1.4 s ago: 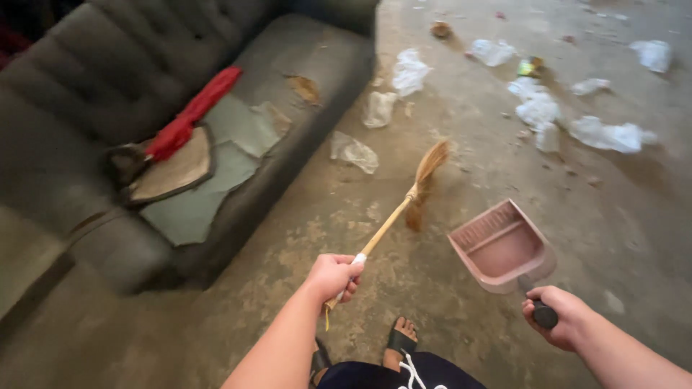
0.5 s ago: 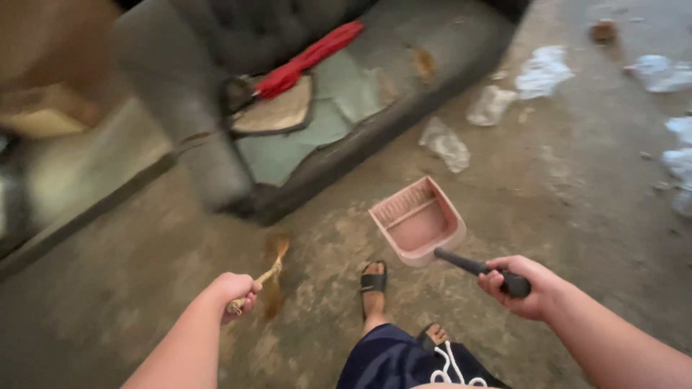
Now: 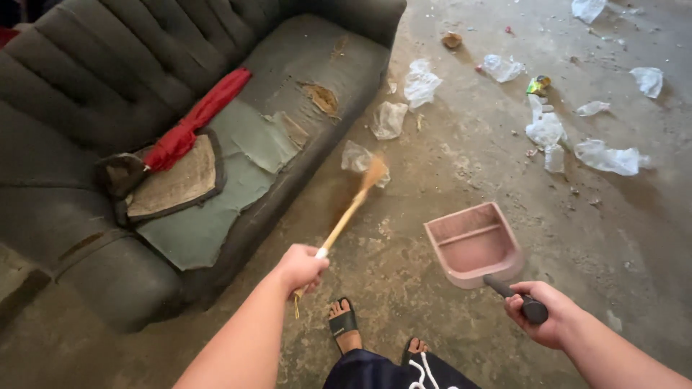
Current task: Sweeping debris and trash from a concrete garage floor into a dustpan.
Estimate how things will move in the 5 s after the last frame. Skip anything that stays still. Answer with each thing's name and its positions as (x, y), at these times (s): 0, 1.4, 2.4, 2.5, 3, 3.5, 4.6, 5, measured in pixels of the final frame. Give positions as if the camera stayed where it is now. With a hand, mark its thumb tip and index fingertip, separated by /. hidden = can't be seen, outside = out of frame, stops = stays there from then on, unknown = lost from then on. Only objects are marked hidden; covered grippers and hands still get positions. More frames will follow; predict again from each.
straw broom: (351, 210) (358, 178) (326, 287) (328, 281) (422, 142) (336, 142) (562, 209) outside
pink dustpan with black handle: (474, 246) (452, 173) (410, 185) (410, 180) (497, 172) (459, 181) (553, 358) outside
crumpled clear plastic bag: (362, 162) (445, 106) (500, 148) stops
left hand: (328, 262)/(328, 267) (355, 219)/(352, 226) (335, 317)/(337, 326) (331, 305)/(335, 310) (400, 193)/(400, 196) (327, 188)/(323, 187) (483, 215)/(481, 216) (507, 365)/(500, 363)
right hand: (514, 287)/(517, 296) (521, 205)/(525, 212) (491, 180)/(496, 189) (497, 178)/(501, 189) (536, 203)/(542, 206) (489, 211)/(492, 214) outside outside

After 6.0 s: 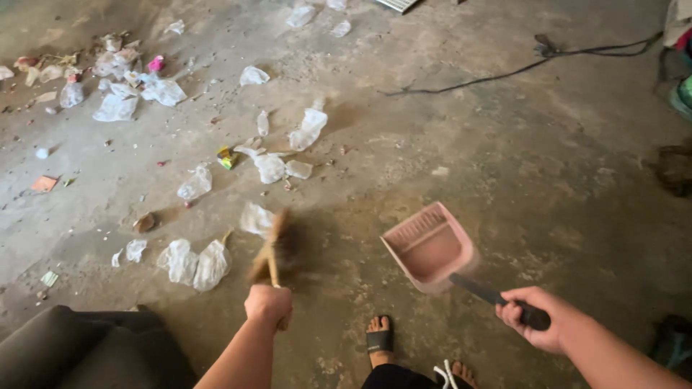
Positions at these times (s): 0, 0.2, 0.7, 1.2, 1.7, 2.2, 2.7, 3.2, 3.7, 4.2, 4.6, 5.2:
straw broom: (271, 255) (248, 235) (424, 230) (395, 261) (258, 224) (444, 214) (636, 281) (521, 237) (346, 173) (406, 153) (618, 193) (559, 227)
pink dustpan with black handle: (429, 247) (408, 231) (507, 278) (522, 310) (452, 242) (565, 278) (678, 339) (622, 329) (530, 213) (558, 208) (678, 244) (671, 275)
crumpled clear plastic bag: (257, 219) (210, 214) (177, 212) stops
left hand: (286, 295)/(279, 303) (290, 277)/(283, 283) (381, 284)/(376, 291) (350, 292)/(348, 297) (284, 262)/(277, 268) (437, 269)/(434, 276) (562, 318)/(562, 319) (474, 261)/(464, 264) (329, 220)/(331, 223) (431, 203)/(427, 212) (551, 223)/(548, 228) (504, 240)/(501, 241)
right hand: (506, 294)/(505, 306) (490, 288)/(488, 299) (538, 355)/(542, 366) (552, 387)/outside (517, 306)/(514, 318) (602, 345)/(607, 354) outside outside (577, 277)/(572, 286) (593, 275)/(593, 284) outside/(690, 323) outside

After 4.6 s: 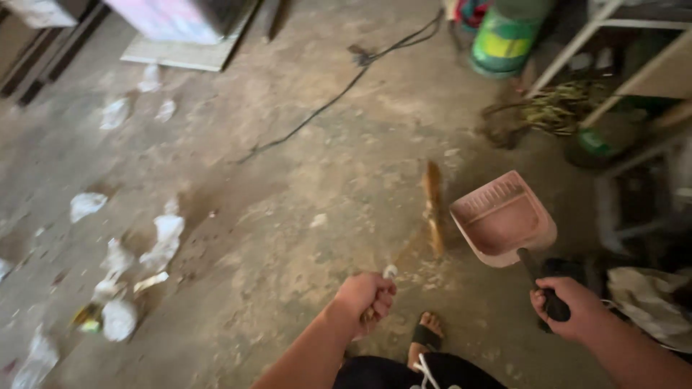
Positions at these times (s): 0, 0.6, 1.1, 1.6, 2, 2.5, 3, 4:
straw broom: (426, 225) (416, 246) (270, 242) (145, 285) (257, 191) (436, 128) (462, 115) (475, 78)
pink dustpan with black handle: (503, 219) (511, 247) (426, 214) (373, 187) (416, 195) (532, 198) (553, 179) (533, 89)
left hand: (389, 279)/(387, 287) (380, 281)/(376, 286) (253, 273)/(252, 281) (210, 268)/(206, 280) (287, 231)/(290, 234) (431, 193)/(434, 189) (450, 169)/(454, 155) (468, 103)/(464, 113)
right hand: (541, 280)/(539, 288) (567, 309)/(562, 317) (482, 260)/(482, 268) (428, 223)/(430, 231) (463, 230)/(467, 237) (572, 252)/(566, 259) (584, 236)/(577, 242) (555, 138)/(549, 145)

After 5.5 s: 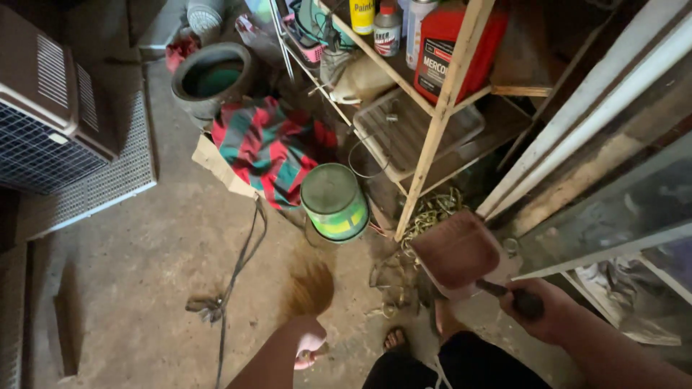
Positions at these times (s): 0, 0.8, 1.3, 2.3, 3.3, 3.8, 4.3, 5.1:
straw broom: (308, 294) (307, 283) (316, 306) (536, 348) outside outside outside outside
pink dustpan with black handle: (458, 254) (452, 242) (487, 305) (560, 374) outside outside outside outside
tangled yellow-green rope: (429, 214) (429, 214) (443, 311) outside outside outside outside outside
left hand: (316, 321)/(319, 326) (304, 325)/(306, 329) (333, 331)/(334, 334) outside outside outside outside outside
right hand: (514, 288)/(513, 289) (518, 282)/(518, 290) (557, 338)/(557, 348) outside outside outside outside outside

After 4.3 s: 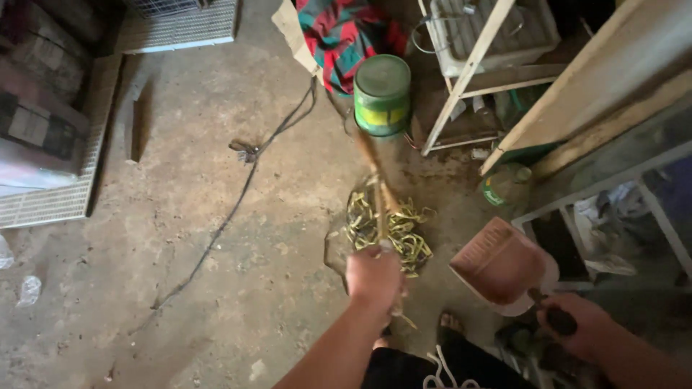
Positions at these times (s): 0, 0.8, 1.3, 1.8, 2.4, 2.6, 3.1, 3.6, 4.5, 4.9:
straw broom: (377, 186) (431, 255) (344, 288) outside (426, 226) (479, 196) (421, 212) (244, 243) (480, 114) (431, 134)
pink dustpan with black handle: (505, 267) (503, 273) (489, 266) (451, 251) (484, 262) (488, 272) (472, 285) (442, 243) (458, 229) (472, 213)
tangled yellow-green rope: (389, 229) (394, 228) (325, 250) (201, 348) (175, 346) stops
left hand: (391, 244)/(399, 257) (409, 299)/(409, 305) (325, 340)/(328, 344) (311, 370)/(301, 376) (446, 302)/(452, 303) (459, 275)/(460, 286) (390, 264)/(384, 270) (305, 241)/(309, 243) (454, 168)/(453, 172) (397, 163)/(394, 163)
right hand: (540, 317)/(548, 307) (590, 313)/(587, 312) (569, 299)/(560, 283) (516, 251)/(522, 255) (540, 273)/(535, 280) (546, 286)/(541, 299) (564, 312)/(566, 326) (509, 250)/(508, 259) (519, 251)/(518, 267) (537, 254)/(537, 262)

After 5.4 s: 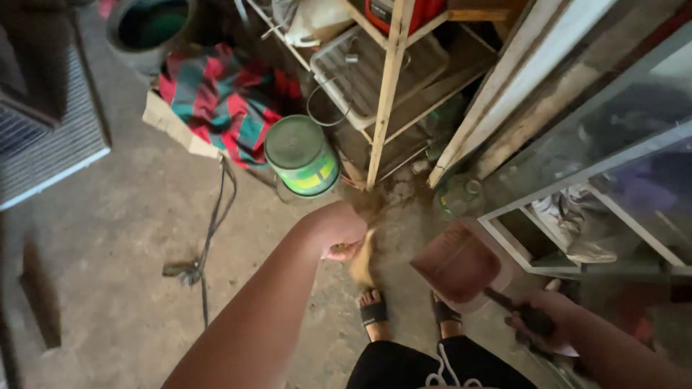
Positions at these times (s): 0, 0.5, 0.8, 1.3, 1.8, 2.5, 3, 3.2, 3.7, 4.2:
straw broom: (363, 240) (407, 157) (381, 178) (360, 221) (375, 225) (378, 241) (274, 358) outside outside outside
pink dustpan with black handle: (462, 264) (420, 264) (433, 257) (453, 268) (436, 278) (480, 294) (417, 276) (365, 276) (298, 320) (343, 261)
left hand: (360, 237)/(363, 237) (380, 192)/(384, 194) (354, 208)/(354, 190) (329, 238)/(335, 231) (318, 249)/(319, 251) (351, 325)/(349, 330) outside outside outside outside
right hand: (519, 301)/(515, 311) (495, 321)/(490, 331) (507, 324)/(500, 335) (518, 323)/(509, 332) (517, 318)/(509, 331) (544, 305)/(548, 316) (491, 296)/(473, 285) (423, 266)/(430, 273) (354, 283)/(359, 284) (381, 231)/(382, 234)

